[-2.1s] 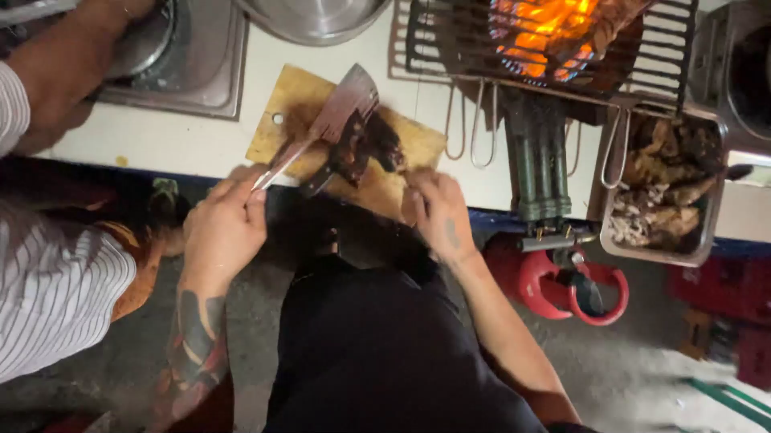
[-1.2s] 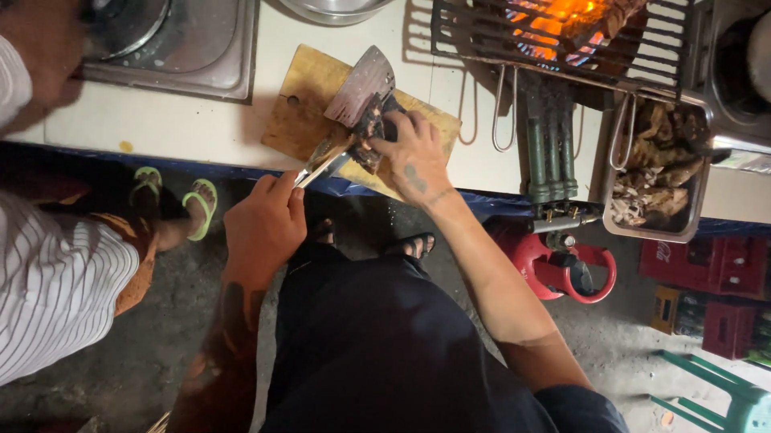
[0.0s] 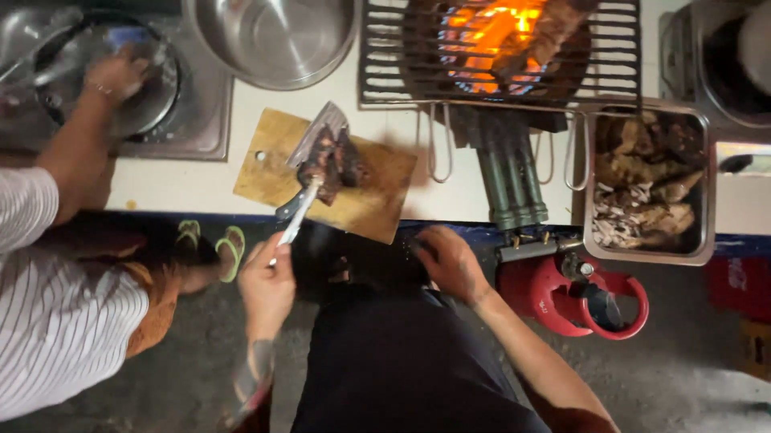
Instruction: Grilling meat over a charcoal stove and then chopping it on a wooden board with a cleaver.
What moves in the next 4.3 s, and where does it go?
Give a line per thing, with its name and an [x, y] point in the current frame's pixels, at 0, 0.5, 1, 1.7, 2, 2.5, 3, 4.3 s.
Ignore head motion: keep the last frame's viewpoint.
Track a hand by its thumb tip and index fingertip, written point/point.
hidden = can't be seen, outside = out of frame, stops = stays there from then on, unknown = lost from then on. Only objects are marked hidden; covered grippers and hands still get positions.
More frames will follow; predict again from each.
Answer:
metal tongs: [299, 216] [255, 144] [280, 141] [279, 155] [279, 154] [281, 154] [282, 153] [288, 140]
dark charred meat cluster: [331, 162] [341, 84] [364, 90] [355, 103] [351, 102] [351, 100] [352, 100] [360, 90]
left hand: [281, 246]/[285, 235] [230, 187]/[233, 172] [257, 181]/[252, 165] [257, 194]/[253, 178] [258, 194]/[255, 178] [261, 191]/[259, 177] [263, 191]/[258, 175] [268, 179]/[264, 163]
right hand: [414, 250]/[416, 236] [498, 274]/[494, 273] [544, 242]/[552, 255] [513, 248]/[519, 261] stops

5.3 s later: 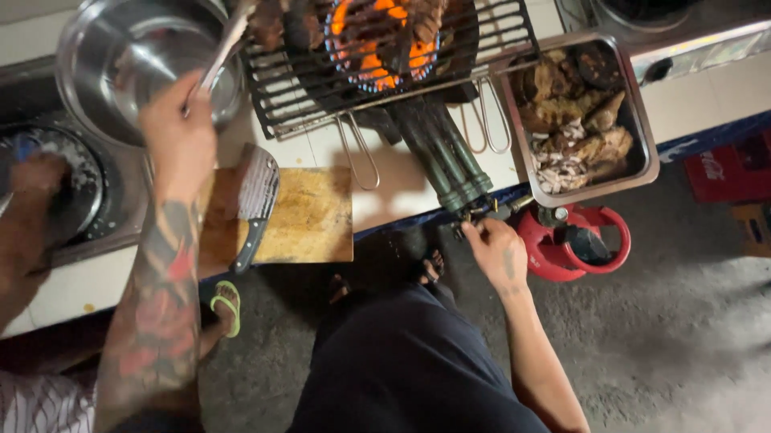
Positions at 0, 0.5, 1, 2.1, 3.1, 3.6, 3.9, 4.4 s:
metal tongs: [222, 54] [290, 38] [317, 66] [368, 151] [359, 100] [384, 96] [405, 44] [388, 40]
dark charred meat cluster: [283, 22] outside [363, 13] stops
long browned meat piece: [422, 24] [422, 24] [422, 24] [422, 24] [422, 24] [422, 24] [422, 24] [409, 6]
left hand: [200, 91]/[206, 72] [268, 60]/[274, 62] [287, 88]/[290, 82] [329, 185]/[339, 166] [334, 129]/[338, 117] [366, 122]/[363, 103] [405, 75]/[403, 62] [384, 74]/[378, 66]
right hand: [467, 226]/[482, 242] [487, 261]/[493, 273] [484, 260]/[490, 268] [475, 187]/[484, 172] [505, 233]/[518, 218] [514, 255]/[523, 243] [528, 242]/[535, 231] [534, 244]/[540, 235]

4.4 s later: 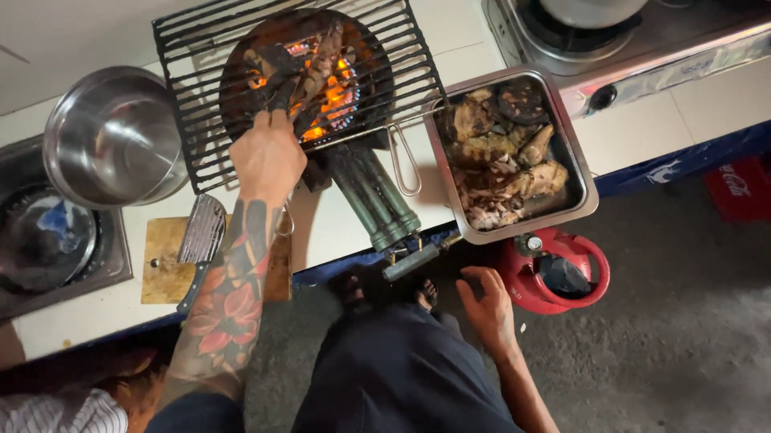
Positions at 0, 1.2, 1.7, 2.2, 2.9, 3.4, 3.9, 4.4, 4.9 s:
metal tongs: [287, 102] [313, 106] [319, 105] [311, 112] [467, 183] [459, 126] [498, 124] [486, 116] [490, 136]
long browned meat piece: [320, 66] [333, 61] [330, 62] [332, 65] [335, 74] stops
left hand: [287, 132]/[281, 125] [302, 126]/[307, 129] [311, 133]/[306, 129] [295, 143]/[289, 126] [449, 225]/[449, 201] [468, 156]/[459, 133] [473, 159]/[473, 137] [473, 158]/[476, 136] [381, 268]/[381, 252]
right hand: [458, 282]/[465, 272] [453, 269]/[461, 258] [453, 265]/[460, 253] [463, 247]/[472, 238] [476, 263]/[482, 253] [523, 213]/[532, 209] [521, 247]/[529, 240] [549, 213]/[560, 206] [547, 209]/[567, 196]

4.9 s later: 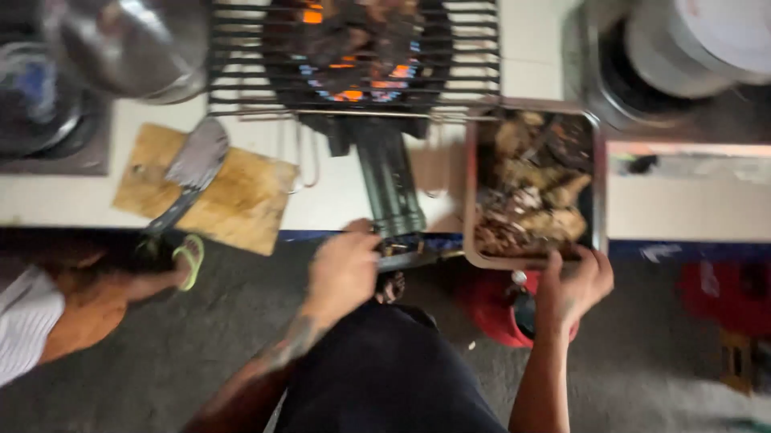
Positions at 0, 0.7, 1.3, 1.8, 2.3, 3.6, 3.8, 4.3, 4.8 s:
metal tongs: [530, 162] [530, 162] [530, 162] [530, 162] [530, 162] [544, 127] [548, 131] [553, 138] [553, 138]
black-handled cleaver: [193, 166] [193, 166] [193, 166] [221, 165] [234, 164] stops
wooden cutting board: [206, 189] [220, 187] [248, 186] [239, 183] stops
left hand: [374, 256]/[379, 240] [141, 181]/[134, 196] [176, 210]/[167, 204] [208, 229]/[203, 212] [251, 235]/[242, 221] [224, 242]/[216, 229] [221, 244]/[215, 232] [211, 231]/[199, 218] [228, 227]/[211, 207]
right hand: [551, 253]/[575, 248] [301, 279]/[313, 245] [307, 263]/[333, 233] [537, 259]/[538, 250] [549, 201]/[553, 187] [572, 150]/[576, 136] [581, 156]/[588, 135] [556, 239]/[578, 223] [591, 238]/[613, 244]

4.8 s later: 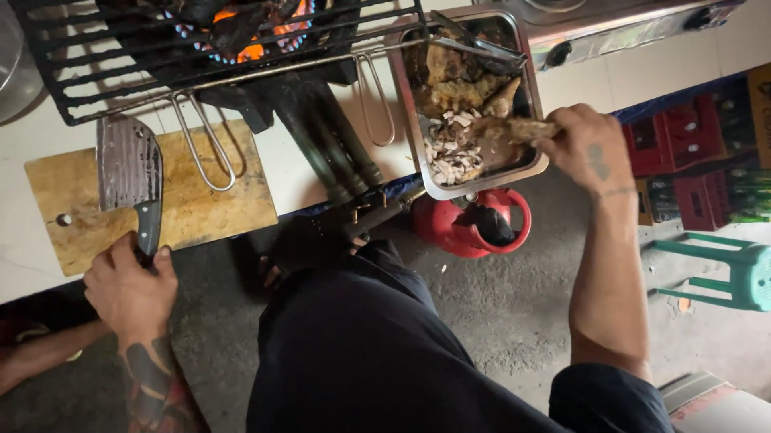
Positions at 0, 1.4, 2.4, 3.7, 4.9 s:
black-handled cleaver: [133, 178] [73, 233] [87, 237] [76, 210] [91, 200]
pale cooked meat piece: [512, 130] [140, 203] [169, 189] [114, 194] [142, 191]
left hand: [160, 251]/[128, 235] [69, 292]/[46, 260] [92, 306]/[75, 270] [65, 261]/[57, 240] [86, 269]/[66, 241]
right hand: [535, 139]/[556, 138] [160, 227]/[154, 194] [203, 199]/[202, 174] [102, 209]/[114, 209] [135, 201]/[148, 204]

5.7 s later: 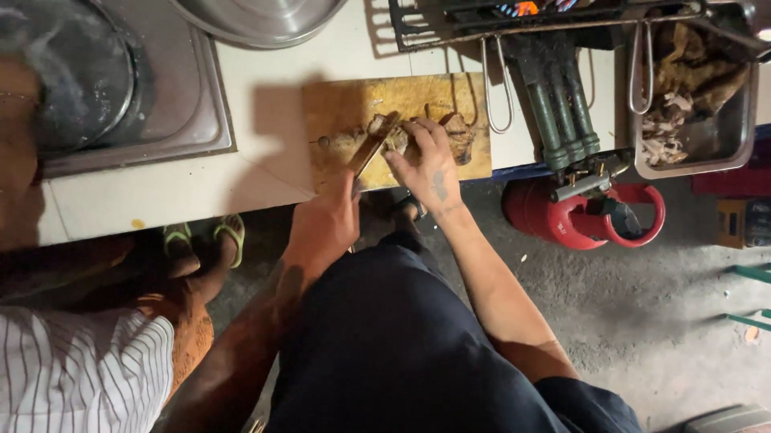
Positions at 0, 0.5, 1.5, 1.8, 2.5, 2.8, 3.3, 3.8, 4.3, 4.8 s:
black-handled cleaver: [372, 146] [400, 135] [370, 159] [397, 145] [367, 157] [363, 162] [383, 159] stops
left hand: [358, 197]/[352, 167] [373, 179]/[371, 157] [359, 215]/[352, 186] [375, 198]/[372, 171] [353, 211]/[345, 184] [354, 215]/[343, 188] [366, 213]/[360, 185] [368, 203]/[363, 181] stops
right hand: [389, 155]/[406, 128] [397, 152]/[407, 142] [394, 151]/[404, 152] [400, 153]/[411, 160] [406, 162]/[412, 138] [390, 158]/[408, 141] [394, 160]/[406, 160] [395, 159]/[403, 157] [394, 157]/[404, 154] [398, 159]/[403, 148]

